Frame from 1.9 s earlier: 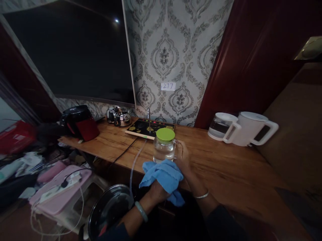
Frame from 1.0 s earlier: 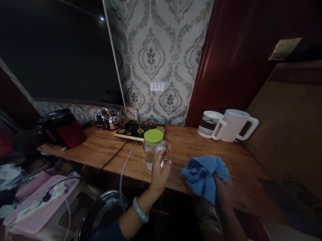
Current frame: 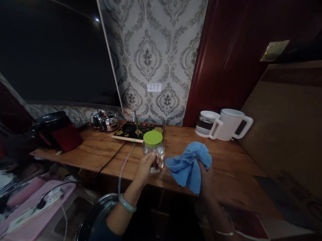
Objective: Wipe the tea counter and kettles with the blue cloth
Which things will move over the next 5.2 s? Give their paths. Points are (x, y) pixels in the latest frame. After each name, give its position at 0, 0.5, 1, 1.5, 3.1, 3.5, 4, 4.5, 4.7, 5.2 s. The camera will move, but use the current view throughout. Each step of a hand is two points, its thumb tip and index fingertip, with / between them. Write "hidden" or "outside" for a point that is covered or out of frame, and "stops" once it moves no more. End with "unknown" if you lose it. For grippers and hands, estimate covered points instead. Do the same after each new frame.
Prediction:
blue cloth: (189, 165) (169, 148) (169, 169) (183, 187) (145, 183) (163, 199) (185, 179) (171, 174) (172, 172) (162, 189)
left hand: (156, 152)/(160, 160) (154, 153)/(160, 162) (154, 153)/(159, 161) (152, 160)/(152, 159) (142, 166)/(144, 165) (164, 181)/(167, 182) (146, 166)/(147, 163) (147, 154)/(144, 146) (147, 155)/(143, 147) (148, 156)/(145, 148)
right hand: (196, 157)/(195, 156) (164, 139)/(163, 137) (163, 158)/(163, 159) (183, 175)/(182, 171) (156, 160)/(151, 168) (165, 183)/(166, 165) (186, 172)/(190, 162) (166, 160)/(166, 151) (167, 157)/(165, 150) (161, 193)/(157, 180)

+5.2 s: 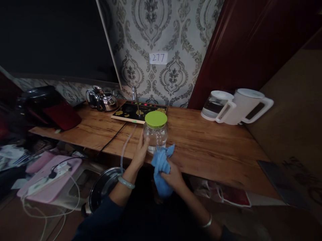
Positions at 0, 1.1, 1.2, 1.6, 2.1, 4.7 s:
blue cloth: (162, 169) (153, 156) (151, 156) (138, 154) (145, 147) (148, 154)
glass jug with green lid: (156, 131) (156, 132) (156, 132) (162, 137) (165, 138) (164, 135)
left hand: (148, 138)/(145, 130) (155, 162)/(154, 153) (151, 160)/(151, 152) (137, 143)/(135, 140) (152, 130)/(153, 130) (151, 132)/(152, 132)
right hand: (162, 172)/(158, 161) (160, 151)/(159, 145) (158, 147)/(156, 146) (178, 141)/(178, 146) (186, 136)/(184, 144) (181, 137)/(179, 144)

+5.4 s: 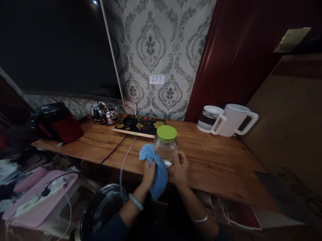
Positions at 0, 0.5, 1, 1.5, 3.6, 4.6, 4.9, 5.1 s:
blue cloth: (156, 171) (156, 167) (169, 185) (184, 166) (167, 179) (179, 175) (182, 174) (180, 176)
left hand: (156, 157)/(157, 155) (160, 162)/(162, 160) (177, 179)/(178, 175) (171, 150)/(171, 151) (173, 151)/(173, 161) stops
right hand: (176, 152)/(174, 159) (168, 152)/(164, 160) (169, 195)/(175, 173) (186, 155)/(189, 146) (168, 179)/(160, 170) unknown

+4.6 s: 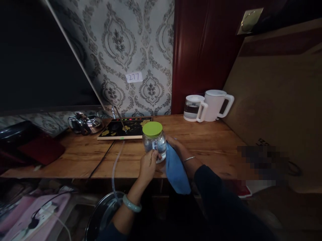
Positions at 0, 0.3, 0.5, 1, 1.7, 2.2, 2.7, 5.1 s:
blue cloth: (172, 171) (175, 169) (172, 172) (152, 191) (136, 159) (141, 167) (145, 169) hidden
glass jug with green lid: (154, 141) (154, 141) (154, 141) (154, 143) (154, 143) (153, 142) hidden (176, 106)
left hand: (157, 150)/(161, 159) (157, 150)/(161, 159) (157, 151)/(161, 159) (146, 172)/(142, 162) (130, 142)/(127, 137) (142, 146)/(140, 142) (149, 158)/(138, 151) unknown

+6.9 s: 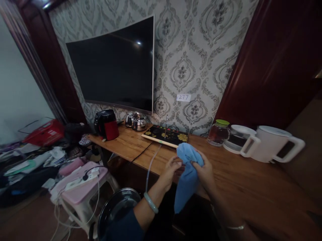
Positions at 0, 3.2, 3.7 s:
blue cloth: (187, 171) (204, 157) (204, 157)
shiny steel kettle with black handle: (140, 124) (163, 153) (166, 155)
left hand: (182, 163)/(181, 157) (157, 154)/(156, 158) (163, 157)/(163, 157)
right hand: (192, 159)/(193, 150) (193, 167)/(190, 159) (176, 170)/(174, 160)

